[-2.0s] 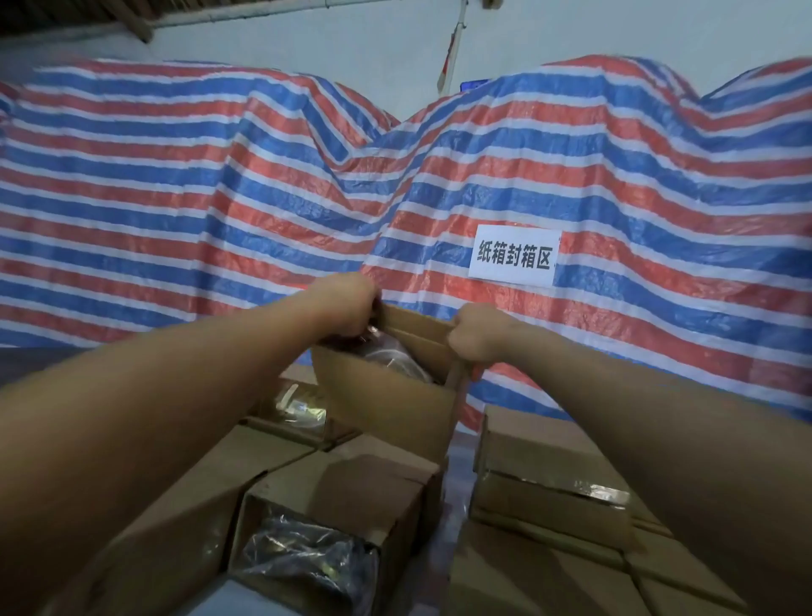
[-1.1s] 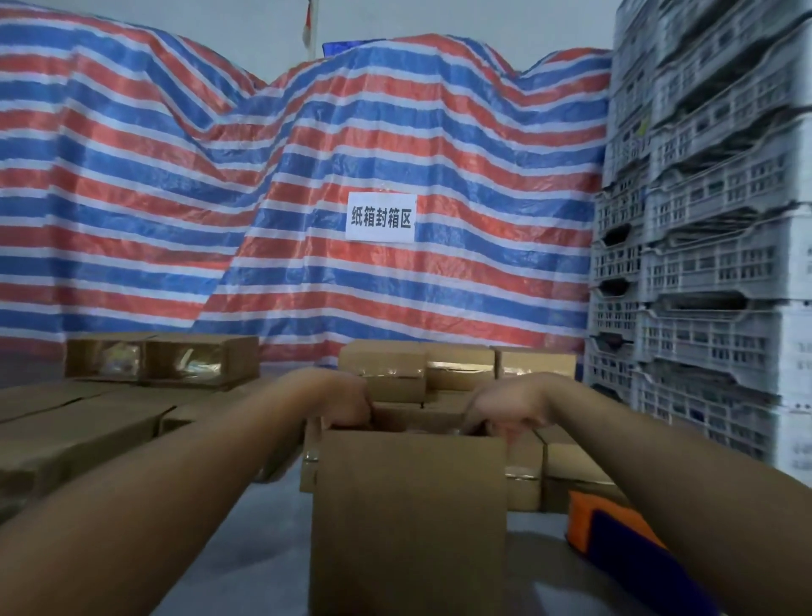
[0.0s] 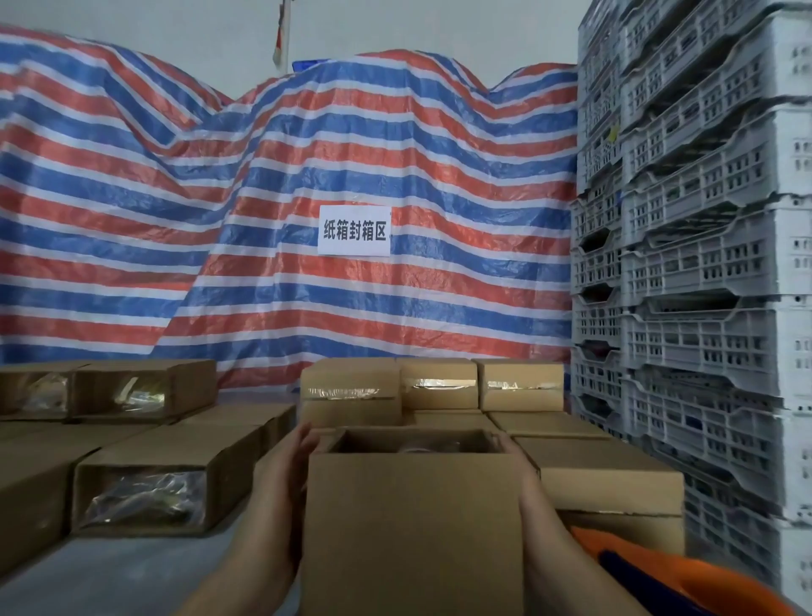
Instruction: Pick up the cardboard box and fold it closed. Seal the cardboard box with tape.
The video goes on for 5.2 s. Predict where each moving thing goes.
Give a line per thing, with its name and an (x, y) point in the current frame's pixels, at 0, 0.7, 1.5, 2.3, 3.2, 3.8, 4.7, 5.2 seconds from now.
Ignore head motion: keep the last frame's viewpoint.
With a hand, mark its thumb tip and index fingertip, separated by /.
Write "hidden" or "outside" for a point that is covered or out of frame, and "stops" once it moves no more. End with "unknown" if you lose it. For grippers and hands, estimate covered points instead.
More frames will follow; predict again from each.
brown cardboard box: (412, 527) (414, 549) (411, 554) (409, 555) (408, 569) (410, 575) stops
orange and blue tape dispenser: (679, 579) (679, 579) (679, 579) (679, 579) (679, 579) (679, 579) (679, 579) outside
left hand: (311, 436)/(344, 435) (318, 444)/(360, 470) (346, 480)/(339, 457) (302, 418)/(364, 457) (347, 481)/(342, 424) (341, 472)/(355, 464) (472, 549)/(452, 465) (476, 545)/(451, 464)
right hand: (494, 438)/(473, 477) (485, 449)/(467, 498) (490, 450)/(465, 501) (468, 479)/(468, 514) (456, 485)/(447, 452) (468, 470)/(449, 468) (522, 447)/(549, 490) (611, 578)/(658, 602)

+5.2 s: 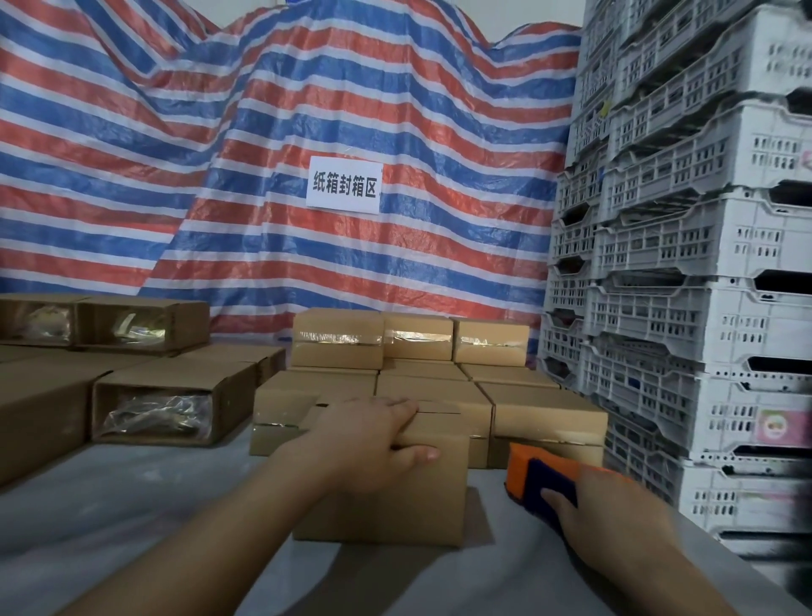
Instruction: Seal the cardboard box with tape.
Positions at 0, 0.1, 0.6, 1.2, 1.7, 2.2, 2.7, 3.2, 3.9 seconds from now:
brown cardboard box: (383, 475) (386, 476) (386, 477) (389, 475) (389, 470) (390, 470) (394, 466) stops
orange and blue tape dispenser: (577, 498) (553, 464) (429, 323) (404, 348) (401, 345) (409, 352) (397, 354) (379, 367) (356, 379)
left hand: (438, 448)/(423, 394) (439, 449)/(423, 395) (406, 384)/(412, 386) (349, 315)/(386, 365) (353, 304)/(377, 333) (352, 354)/(359, 342) (308, 377)/(310, 370) (278, 390)/(286, 398) (313, 413)/(307, 433)
right hand: (538, 481)/(569, 498) (538, 448)/(566, 476) (455, 269)/(437, 303) (424, 293)/(411, 323) (411, 296)/(404, 325) (398, 303)/(402, 327) (388, 311)/(394, 333) (366, 322)/(376, 340) (352, 334)/(368, 348)

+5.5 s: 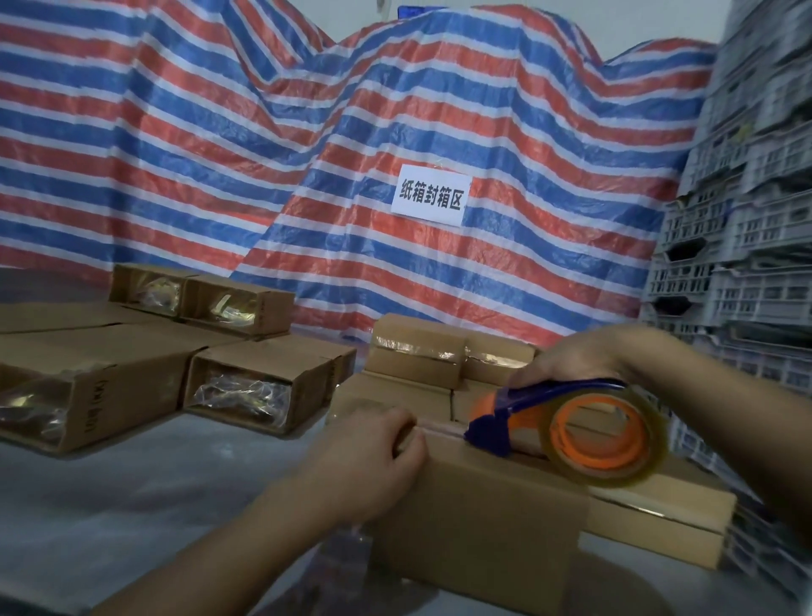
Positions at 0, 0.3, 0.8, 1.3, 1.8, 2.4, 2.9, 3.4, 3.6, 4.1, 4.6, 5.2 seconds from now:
brown cardboard box: (480, 514) (478, 522) (476, 518) (467, 512) (466, 512) (460, 514) (462, 514) (454, 512) (456, 509) (453, 509) (451, 509) (458, 510)
orange and blue tape dispenser: (577, 429) (584, 431) (675, 461) (687, 459) (764, 453) (746, 511) (777, 517) (724, 548) (712, 578) outside stops
left hand: (429, 428)/(424, 425) (490, 458)/(469, 412) (492, 473)/(468, 425) (564, 520)/(524, 447) (567, 511)/(530, 443) (594, 531)/(589, 452) (592, 524)/(586, 450) (587, 524)/(584, 448) (592, 524)/(584, 448) (596, 526)/(584, 460) (580, 536)/(557, 446) (427, 468)/(415, 427)
right hand: (503, 384)/(515, 403) (497, 377)/(506, 395) (576, 394)/(577, 420) (573, 404)/(591, 429) (642, 394)/(652, 417) (641, 431)/(668, 481) (660, 437)/(709, 493) (635, 480)/(692, 486) (632, 521)/(703, 561) (645, 422)/(621, 401) (567, 420)/(522, 436) (514, 522)/(548, 454)

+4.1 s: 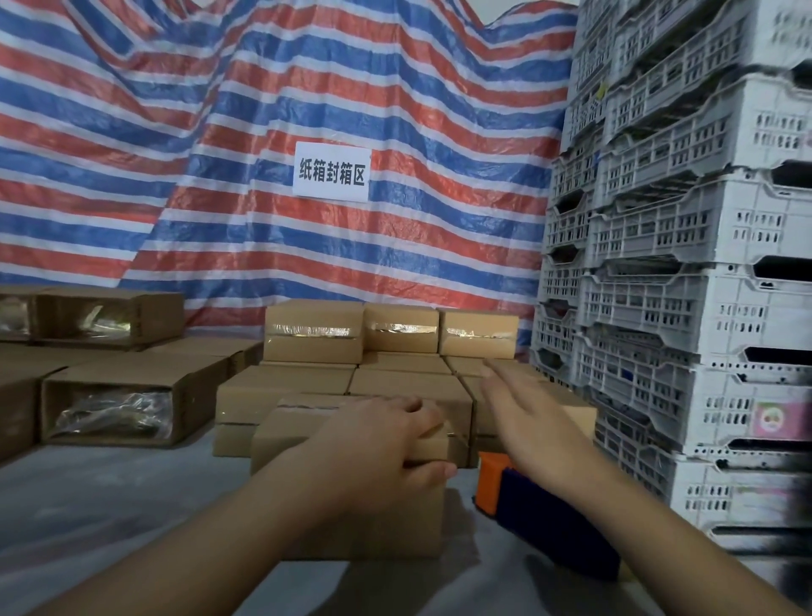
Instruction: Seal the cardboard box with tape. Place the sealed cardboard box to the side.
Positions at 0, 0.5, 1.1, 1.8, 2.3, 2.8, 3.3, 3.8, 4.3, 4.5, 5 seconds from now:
brown cardboard box: (351, 478) (354, 477) (359, 477) (438, 295) (435, 316) (417, 334) (410, 344) stops
left hand: (457, 461)/(452, 405) (445, 473)/(429, 397) (287, 444)/(286, 407) (369, 242)/(352, 244) (420, 309)/(401, 275) (400, 320)/(374, 299) (394, 320)/(370, 313) (341, 296)/(329, 317) (173, 291)/(159, 325) (82, 293)/(60, 324) (60, 298)/(47, 290)
right hand: (486, 358)/(480, 344) (436, 371)/(403, 395) (384, 476)/(426, 406) (479, 258)/(489, 292) (456, 287)/(466, 311) (428, 308)/(439, 323) (432, 312)/(431, 327) (438, 270)/(434, 291) (301, 320)/(300, 342) (212, 339)/(209, 357) (95, 300)/(125, 272)

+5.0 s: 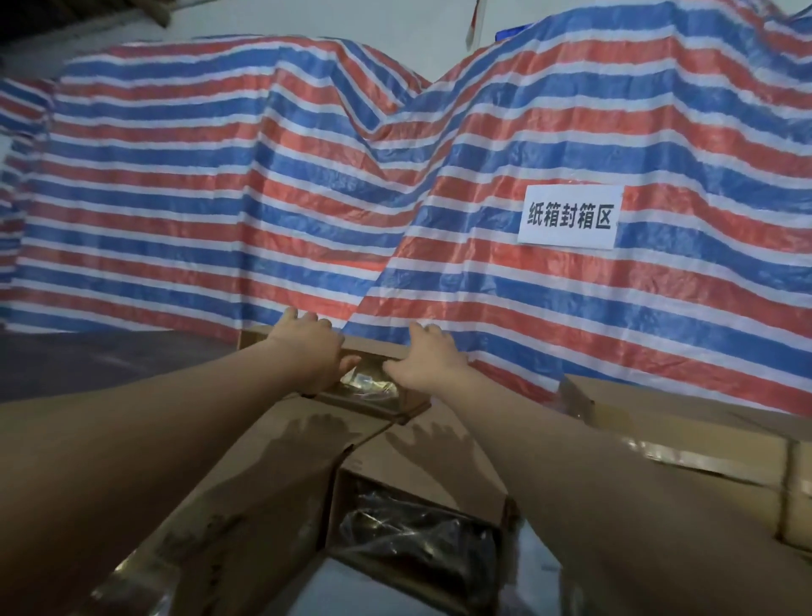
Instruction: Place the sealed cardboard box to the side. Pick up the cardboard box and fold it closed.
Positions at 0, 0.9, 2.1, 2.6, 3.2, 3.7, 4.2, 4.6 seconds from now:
brown cardboard box with corner print: (368, 377) (396, 338) outside outside outside outside outside outside
left hand: (355, 357)/(340, 343) (348, 281)/(336, 265) outside outside outside outside outside outside
right hand: (383, 361)/(407, 327) (453, 292)/(456, 305) outside outside outside outside unknown

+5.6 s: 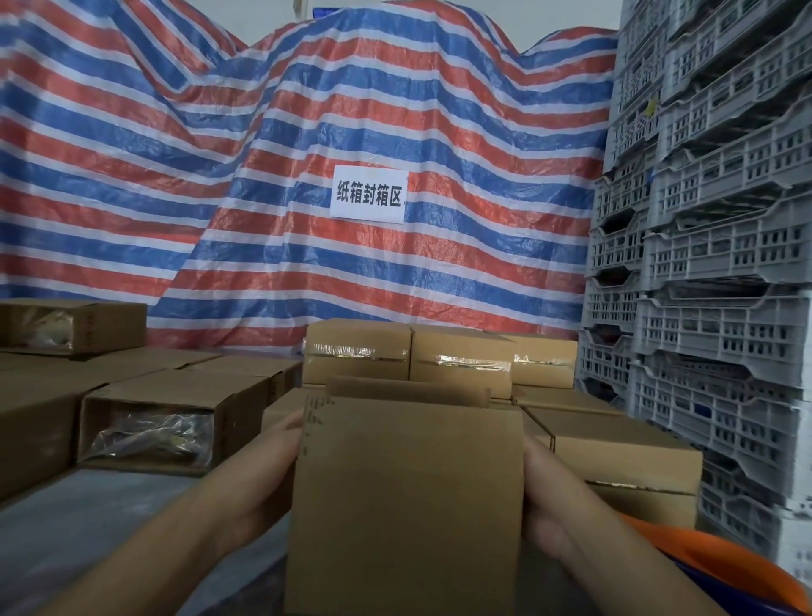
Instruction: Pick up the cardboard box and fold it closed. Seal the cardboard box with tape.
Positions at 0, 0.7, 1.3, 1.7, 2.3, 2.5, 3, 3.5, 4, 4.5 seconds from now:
orange and blue tape dispenser: (717, 569) (717, 569) (717, 569) (717, 569) (717, 569) (717, 569) (670, 576) (588, 382) (481, 374) (478, 376)
brown cardboard box with corner print: (407, 502) (419, 505) (417, 513) (416, 524) (421, 527) (418, 524) (418, 532) stops
left hand: (348, 434)/(369, 419) (351, 412)/(376, 421) (351, 437)/(333, 366) (345, 433)/(357, 397) (493, 476)/(463, 429) (488, 487)/(462, 431) (485, 480)/(461, 430) (476, 456)/(454, 440) (369, 361)/(414, 398) (393, 327)/(406, 349)
right hand: (466, 439)/(444, 431) (481, 417)/(461, 417) (472, 438)/(468, 388) (469, 442)/(453, 431) (470, 444)/(456, 434) (468, 441)/(461, 432) (616, 550)/(694, 577) (584, 338)/(589, 395) (456, 297)/(446, 337) (444, 298)/(436, 340)

